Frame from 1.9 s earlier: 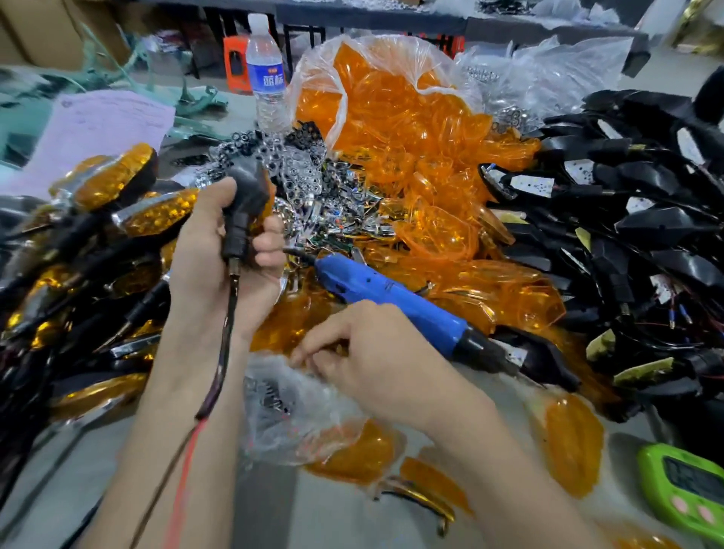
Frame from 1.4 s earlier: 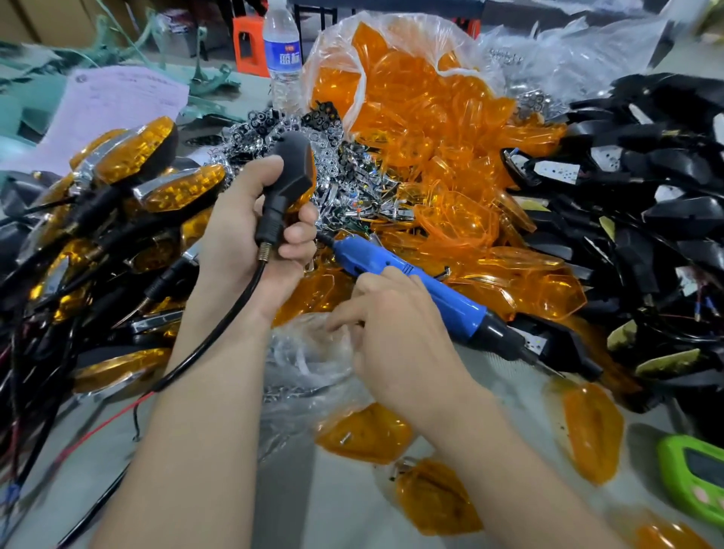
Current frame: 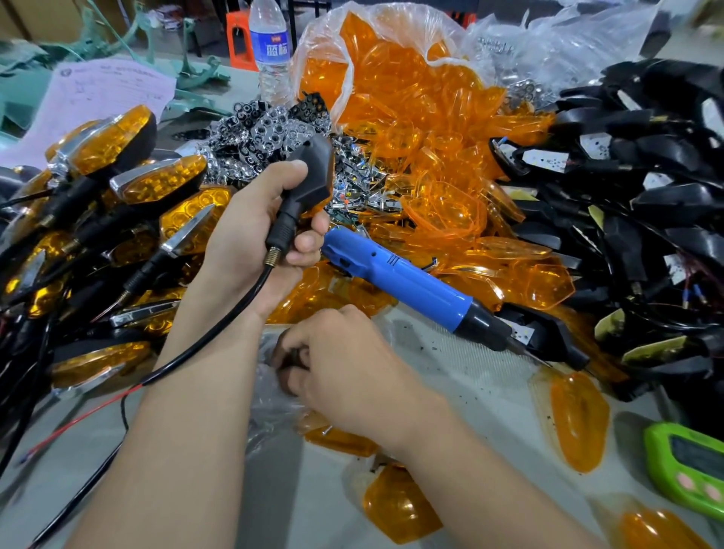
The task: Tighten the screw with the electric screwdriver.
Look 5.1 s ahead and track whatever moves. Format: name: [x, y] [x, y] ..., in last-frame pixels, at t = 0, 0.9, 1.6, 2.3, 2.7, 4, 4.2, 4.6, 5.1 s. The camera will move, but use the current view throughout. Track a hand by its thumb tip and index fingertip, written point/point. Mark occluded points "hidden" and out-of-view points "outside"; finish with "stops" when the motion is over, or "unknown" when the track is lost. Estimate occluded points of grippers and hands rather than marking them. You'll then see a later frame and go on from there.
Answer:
black turn signal with orange cover: [311, 172] [333, 193] [326, 192] [382, 225] [392, 243] [255, 143] [257, 155] [378, 251] [383, 280]
blue electric screwdriver: [416, 290] [416, 290] [416, 290] [416, 290] [416, 290] [431, 227] [487, 204] [562, 202] [594, 237]
clear plastic bag of screws: [275, 391] [279, 398] [289, 389] [306, 390] stops
left hand: [308, 167]/[326, 180] [332, 186]/[341, 205] [328, 183]/[335, 206] [392, 254]/[393, 244] [401, 266]/[401, 257] [238, 136]/[266, 154] [244, 148]/[266, 168] [395, 261]/[396, 264] [405, 299]/[396, 305]
right hand: [280, 370]/[265, 369] [283, 376]/[283, 372] [301, 384]/[310, 373] [427, 251]/[417, 243] [421, 251]/[422, 247] [438, 267]/[449, 215] [464, 249]/[488, 198] [493, 204]/[514, 189] [548, 223]/[569, 203]

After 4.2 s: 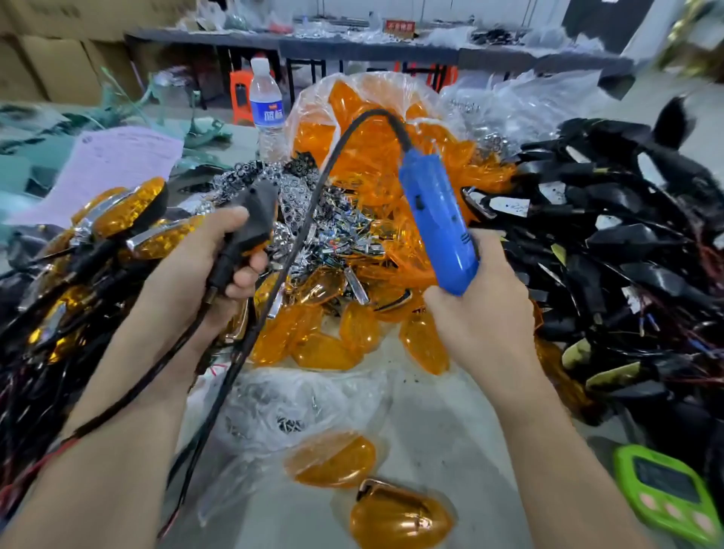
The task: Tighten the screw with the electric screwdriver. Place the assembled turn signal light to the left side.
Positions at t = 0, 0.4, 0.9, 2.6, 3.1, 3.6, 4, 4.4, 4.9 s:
black turn signal with orange cover: [253, 215] [360, 293] [366, 319] [343, 310] [340, 304] [302, 269] [299, 263] [203, 211] [163, 200]
blue electric screwdriver: [450, 251] [513, 248] [544, 277] hidden hidden [527, 271] [419, 288] [381, 291] [393, 335]
left hand: [242, 210]/[261, 226] [375, 302]/[377, 303] [385, 336]/[379, 341] [361, 321]/[355, 330] [357, 318]/[346, 322] [323, 273]/[318, 273] [283, 253]/[307, 274] [207, 214]/[231, 220] [188, 231]/[134, 174]
right hand: [435, 289]/[452, 245] [458, 250]/[476, 235] [507, 264]/[523, 247] unknown

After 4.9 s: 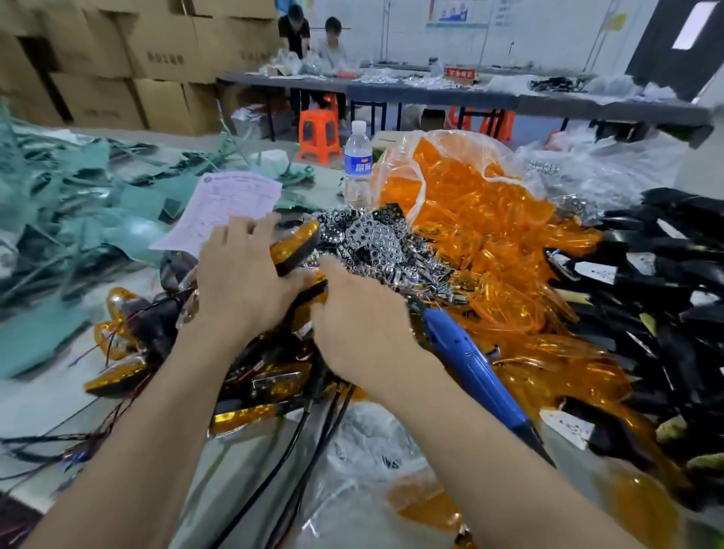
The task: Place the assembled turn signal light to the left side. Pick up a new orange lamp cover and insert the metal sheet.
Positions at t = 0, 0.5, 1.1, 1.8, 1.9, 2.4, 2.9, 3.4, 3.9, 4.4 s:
black turn signal with orange cover: [293, 247] [276, 255] [276, 267] stops
orange lamp cover: hidden hidden hidden [484, 318] [481, 325] [411, 301] [411, 309] [450, 310] [458, 319] [460, 330]
chrome metal strip: hidden hidden hidden hidden hidden hidden [447, 267] [485, 329] [476, 344] [470, 355]
left hand: [309, 274]/[272, 224] [271, 285]/[286, 237] [403, 282]/[403, 227] [481, 346]/[485, 279] [470, 345]/[485, 288] [403, 261]/[400, 269] [404, 303]/[414, 280] [450, 319]/[455, 301] [455, 324]/[464, 310] [458, 338]/[472, 324]
right hand: [318, 299]/[322, 265] [295, 281]/[299, 271] [471, 298]/[480, 271] [497, 293]/[501, 297] [486, 299]/[487, 304] [442, 276]/[422, 270] [457, 271]/[449, 269] [478, 308]/[484, 293] [467, 329]/[483, 333] [463, 333]/[473, 341]

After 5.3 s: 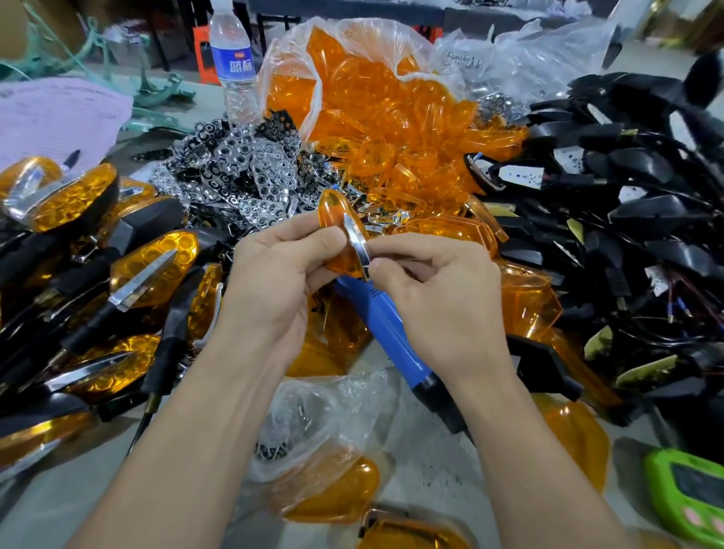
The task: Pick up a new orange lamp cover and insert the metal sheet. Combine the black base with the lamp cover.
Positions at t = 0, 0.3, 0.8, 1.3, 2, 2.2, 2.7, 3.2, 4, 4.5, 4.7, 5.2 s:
orange lamp cover: [342, 232] [344, 236] [345, 244] [342, 239] [358, 262] [359, 299] [362, 397] hidden hidden hidden hidden hidden
chrome metal strip: [358, 242] [355, 244] [355, 250] [352, 250] [358, 279] [359, 314] [364, 404] hidden hidden hidden hidden hidden
orange lamp cover with chrome strip: [414, 532] [414, 532] [414, 532] [414, 532] [414, 532] [414, 532] [414, 532] [360, 465] [442, 333] stops
orange lamp cover: [327, 487] [327, 487] [327, 487] [327, 487] [327, 487] [327, 487] [327, 487] [305, 429] hidden hidden hidden hidden
clear plastic bag of screws: [317, 434] [317, 434] [317, 434] [317, 434] [317, 434] [317, 434] [317, 434] [290, 438] [313, 444] stops
left hand: [338, 240]/[355, 228] [337, 240]/[346, 223] [339, 242]/[354, 233] [356, 245]/[350, 232] [325, 218]/[334, 214] [309, 210]/[325, 213] [357, 235]/[369, 236] [348, 233]/[368, 229] [384, 273]/[394, 235] [379, 278]/[392, 242] [375, 275]/[388, 240] [369, 271]/[382, 236]
right hand: [377, 264]/[362, 244] [363, 263]/[366, 263] [367, 266]/[359, 230] [356, 266]/[358, 240] [376, 307]/[371, 281] [383, 364]/[368, 357] [421, 325]/[415, 305] [381, 471]/[312, 434] [449, 255]/[437, 231] [550, 271]/[518, 242] [526, 276]/[503, 239] [539, 248]/[504, 232]

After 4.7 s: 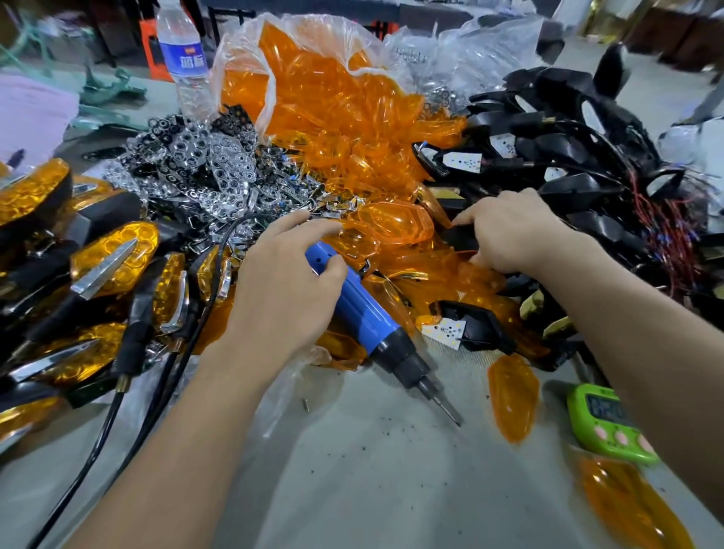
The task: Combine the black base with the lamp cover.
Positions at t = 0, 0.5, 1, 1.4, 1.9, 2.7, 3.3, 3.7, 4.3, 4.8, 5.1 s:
black base with white LED board: [460, 231] [468, 214] [363, 156] [286, 211] [297, 240] [338, 237] [342, 244] [349, 248] [352, 257] [291, 235] [257, 223]
left hand: [331, 255]/[341, 222] [325, 252]/[336, 219] [356, 242]/[311, 156] [276, 211]/[295, 197] [284, 217]/[295, 241] [336, 240]/[364, 217] [332, 232]/[348, 207] [341, 223]/[361, 200] [345, 239]/[366, 224] [286, 227]/[298, 207] [251, 213]/[263, 201]
right hand: [471, 252]/[449, 219] [479, 225]/[448, 212] [378, 152]/[338, 119] [308, 227]/[325, 221] [299, 210]/[311, 230] [350, 223]/[349, 226] [344, 237]/[345, 228] [345, 224]/[356, 229] [349, 231]/[368, 237] [321, 179]/[321, 208] [260, 180]/[251, 183]

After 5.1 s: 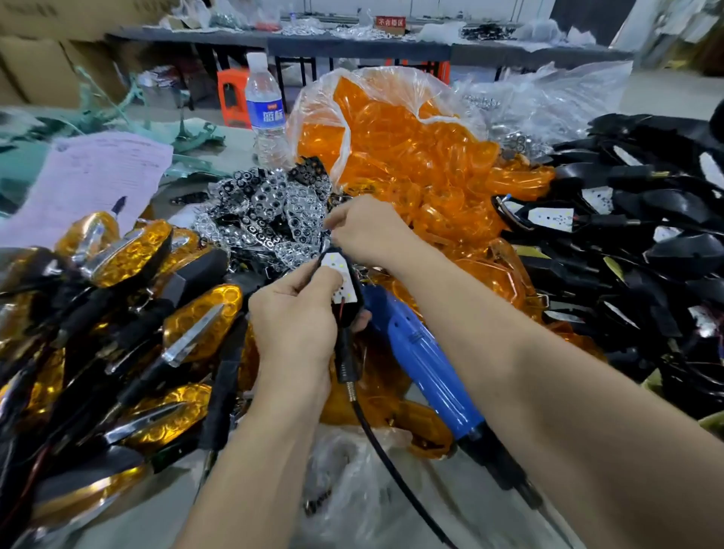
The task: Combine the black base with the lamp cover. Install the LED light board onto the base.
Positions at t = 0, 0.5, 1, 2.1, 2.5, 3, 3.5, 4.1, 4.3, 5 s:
black base with white LED board: [339, 284] [352, 285] [384, 288] [404, 305] [423, 308] [436, 311] [444, 310] [421, 315] [436, 315] [420, 318]
chrome perforated reflector: hidden [366, 207] [403, 313] [396, 299] [415, 301] [426, 300] [439, 296] [419, 307] [436, 305] [419, 310]
left hand: [333, 271]/[349, 263] [349, 275]/[361, 253] [380, 287]/[391, 272] [407, 301]/[413, 292] [396, 285]/[425, 287] [415, 287]/[426, 261] [421, 299]/[431, 270] [414, 288]/[420, 265] [426, 296]/[438, 262] [418, 304]/[439, 277]
right hand: [336, 233]/[326, 234] [375, 216]/[378, 216] [398, 330]/[417, 327] [393, 325]/[410, 298] [395, 327]/[419, 300] [404, 333]/[425, 286] [404, 318]/[431, 315] [429, 316]/[421, 278] [436, 313]/[433, 289] [434, 311]/[441, 303]

